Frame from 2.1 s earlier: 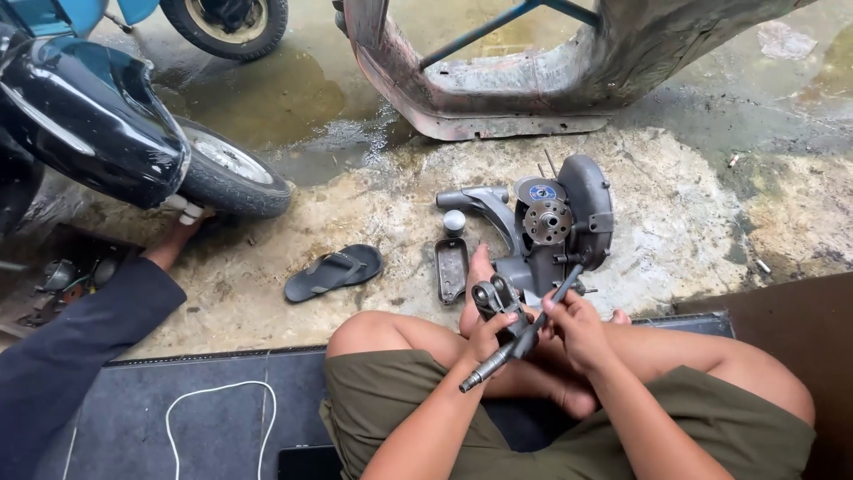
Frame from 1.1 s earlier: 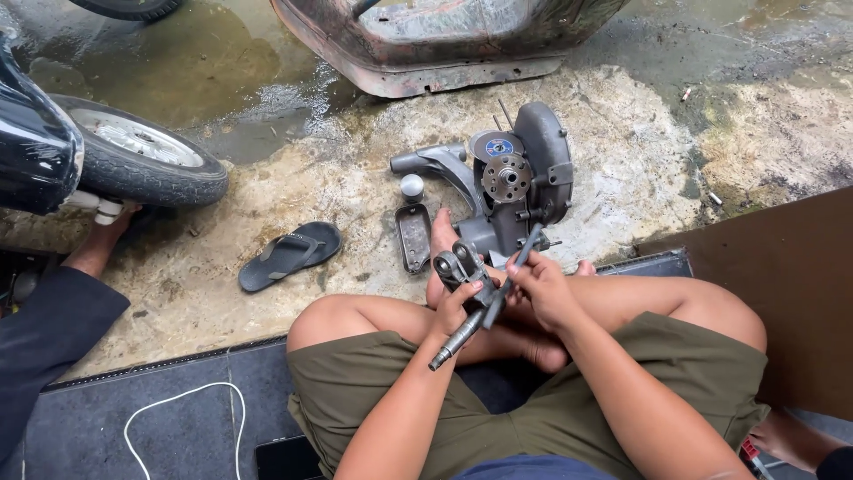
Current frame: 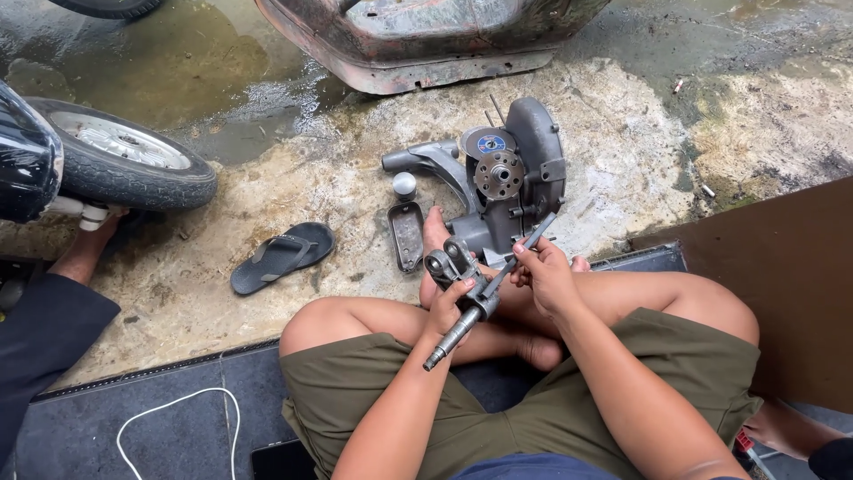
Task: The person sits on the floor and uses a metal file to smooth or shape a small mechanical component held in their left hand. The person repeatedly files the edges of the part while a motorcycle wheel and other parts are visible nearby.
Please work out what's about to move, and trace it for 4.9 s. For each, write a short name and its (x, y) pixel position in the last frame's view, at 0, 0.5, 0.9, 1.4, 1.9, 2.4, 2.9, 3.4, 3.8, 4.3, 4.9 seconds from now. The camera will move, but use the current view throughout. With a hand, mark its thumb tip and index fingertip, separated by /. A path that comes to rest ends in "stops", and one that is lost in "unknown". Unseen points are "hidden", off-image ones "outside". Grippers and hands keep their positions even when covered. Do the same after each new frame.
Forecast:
forked metal part with axle shaft: (469, 296) (469, 298) (464, 298) (466, 301) (465, 298) (464, 300) (464, 300) (475, 299) (475, 305) (477, 315) (476, 315)
long grey metal file: (517, 256) (517, 258) (497, 285) (498, 282) (496, 281) (498, 280) (504, 272) (510, 265) (513, 277) stops
left hand: (472, 279)/(472, 254) (471, 282)/(470, 258) (472, 280)/(473, 252) (475, 279)/(476, 251) (478, 279)/(477, 251) (466, 279)/(466, 253) (467, 281)/(467, 257) (482, 280)/(485, 260) (488, 286)/(492, 276) (495, 289)/(496, 273) (486, 292)/(487, 280)
right hand: (517, 247)/(516, 246) (516, 248)/(514, 249) (489, 277)/(491, 271) (490, 277)/(490, 273) (486, 276)/(487, 271) (488, 274)/(489, 270) (500, 264)/(499, 260) (507, 257)/(506, 258) (508, 269)/(508, 269) stops

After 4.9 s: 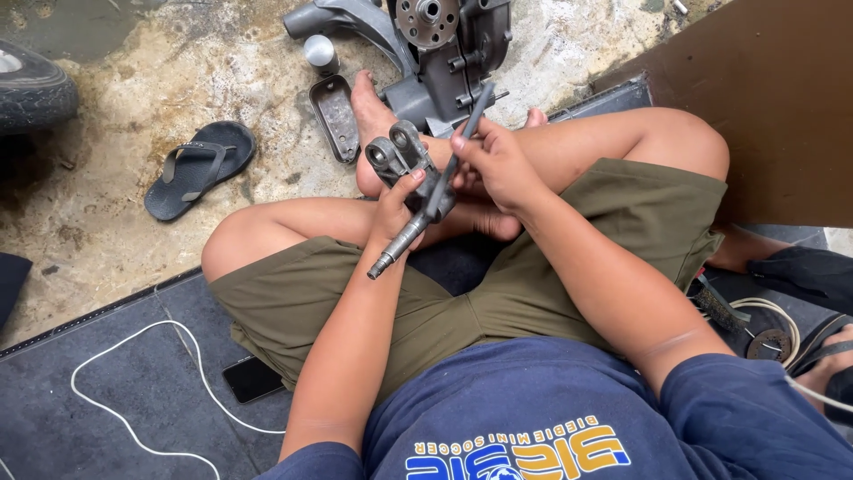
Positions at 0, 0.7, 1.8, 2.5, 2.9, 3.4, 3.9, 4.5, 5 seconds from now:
forked metal part with axle shaft: (420, 197) (422, 189) (418, 191) (419, 187) (414, 189) (411, 184) (411, 182) (422, 180) (423, 180)
long grey metal file: (460, 149) (462, 136) (453, 150) (467, 130) (464, 132) (461, 137) (478, 131) (467, 148) (477, 141)
left hand: (426, 167)/(427, 154) (425, 166)/(424, 150) (431, 165)/(435, 140) (421, 163)/(422, 142) (412, 160)/(420, 134) (395, 158)/(401, 141) (408, 162)/(405, 129) (424, 169)/(427, 140) (432, 170)/(436, 154)
right hand: (453, 141)/(452, 141) (456, 130)/(454, 129) (446, 144)/(445, 141) (465, 119)/(465, 119) (458, 125)/(458, 124) (459, 128)/(460, 132) (476, 120)/(479, 123) (457, 146)/(457, 138) (464, 137)/(468, 129)

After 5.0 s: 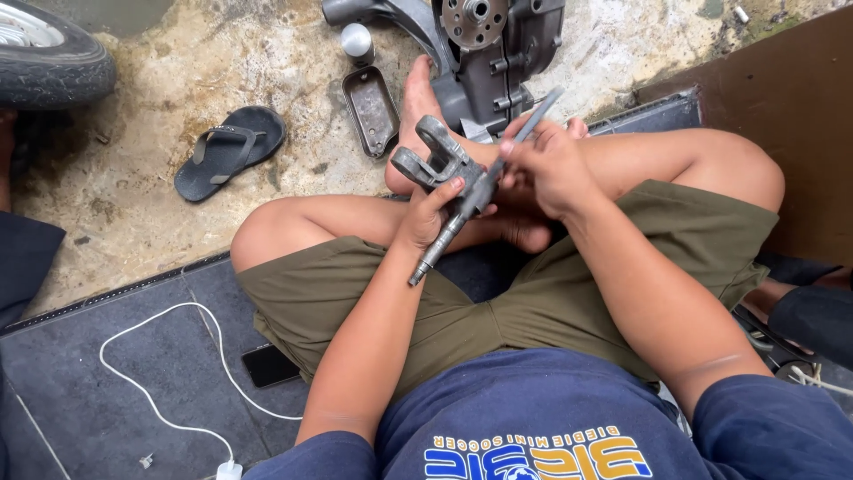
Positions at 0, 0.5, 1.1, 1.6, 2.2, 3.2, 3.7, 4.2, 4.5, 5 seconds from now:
long grey metal file: (514, 149) (516, 142) (512, 144) (513, 143) (515, 136) (520, 132) (500, 153) (495, 161) (512, 139) (512, 136)
left hand: (467, 179)/(472, 160) (461, 171)/(460, 152) (459, 170)/(466, 157) (450, 162)/(466, 152) (450, 164)/(462, 153) (456, 160)/(466, 149) (460, 168)/(468, 156) (465, 166)/(474, 156) (460, 168)/(469, 157) (454, 169)/(464, 157)
right hand: (502, 145)/(506, 136) (507, 137)/(509, 128) (504, 140)/(506, 133) (502, 140)/(506, 135) (516, 125)/(516, 125) (510, 124)/(513, 123) (487, 148)/(492, 142) (479, 161)/(483, 152) (498, 137)/(499, 133) (500, 132)/(502, 128)

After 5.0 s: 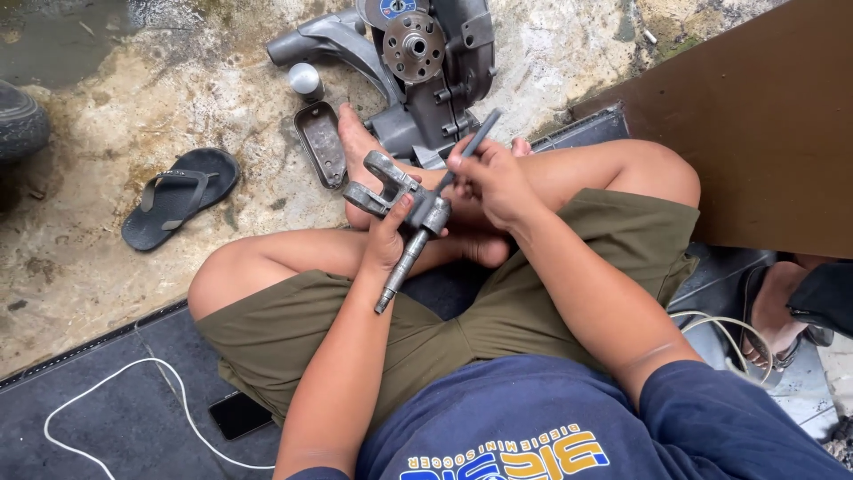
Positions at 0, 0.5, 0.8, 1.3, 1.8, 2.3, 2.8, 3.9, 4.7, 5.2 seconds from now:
long grey metal file: (461, 160) (454, 172) (464, 156) (463, 160) (455, 173) (445, 183) (442, 175) (441, 194) outside (441, 191)
right hand: (449, 157)/(451, 153) (442, 172)/(444, 165) (451, 159)/(452, 155) (455, 152)/(457, 149) (446, 164)/(447, 163) (436, 182)/(442, 159) (452, 146)/(449, 147) (441, 166)/(442, 165) outside/(831, 342) (452, 153)/(451, 162)

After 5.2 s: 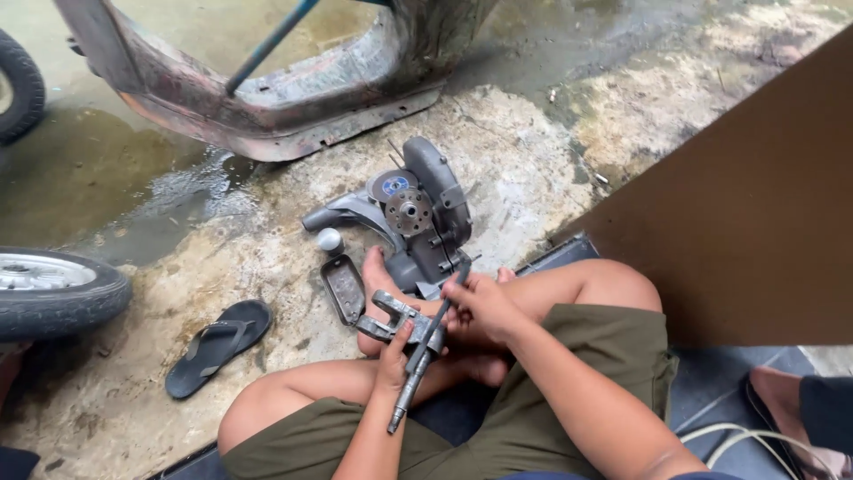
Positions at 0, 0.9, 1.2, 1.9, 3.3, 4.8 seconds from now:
long grey metal file: (439, 317) (447, 311) (450, 312) (455, 289) (441, 313) (446, 305)
right hand: (444, 285)/(445, 292) (452, 284)/(451, 288) (459, 276)/(457, 284) (458, 265)/(459, 273) (444, 278)/(445, 283) (445, 274)/(445, 280)

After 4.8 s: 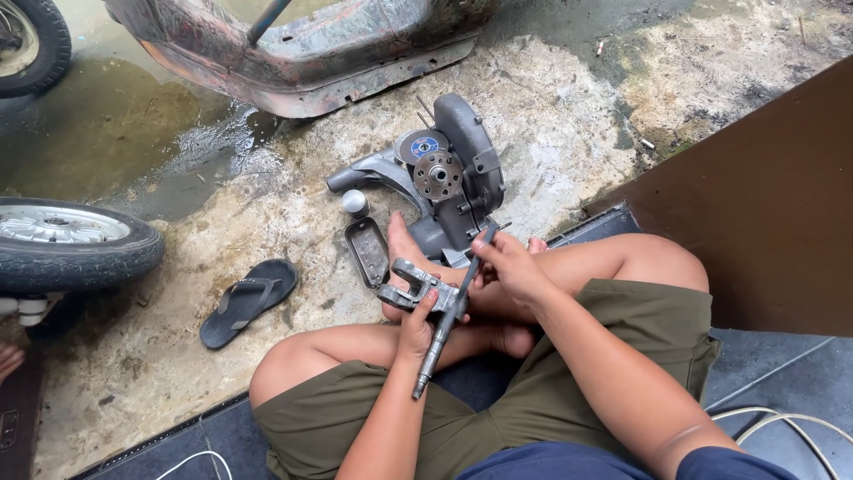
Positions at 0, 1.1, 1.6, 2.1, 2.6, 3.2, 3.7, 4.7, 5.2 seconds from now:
long grey metal file: (472, 273) (476, 259) (473, 267) (468, 275) (472, 277) (478, 261) stops
right hand: (473, 242)/(473, 248) (481, 235)/(479, 240) (481, 237)/(481, 241) (473, 244)/(472, 249) (475, 244)/(476, 249) (482, 234)/(478, 238) (489, 229)/(487, 235) (482, 233)/(481, 237) (477, 237)/(476, 241)

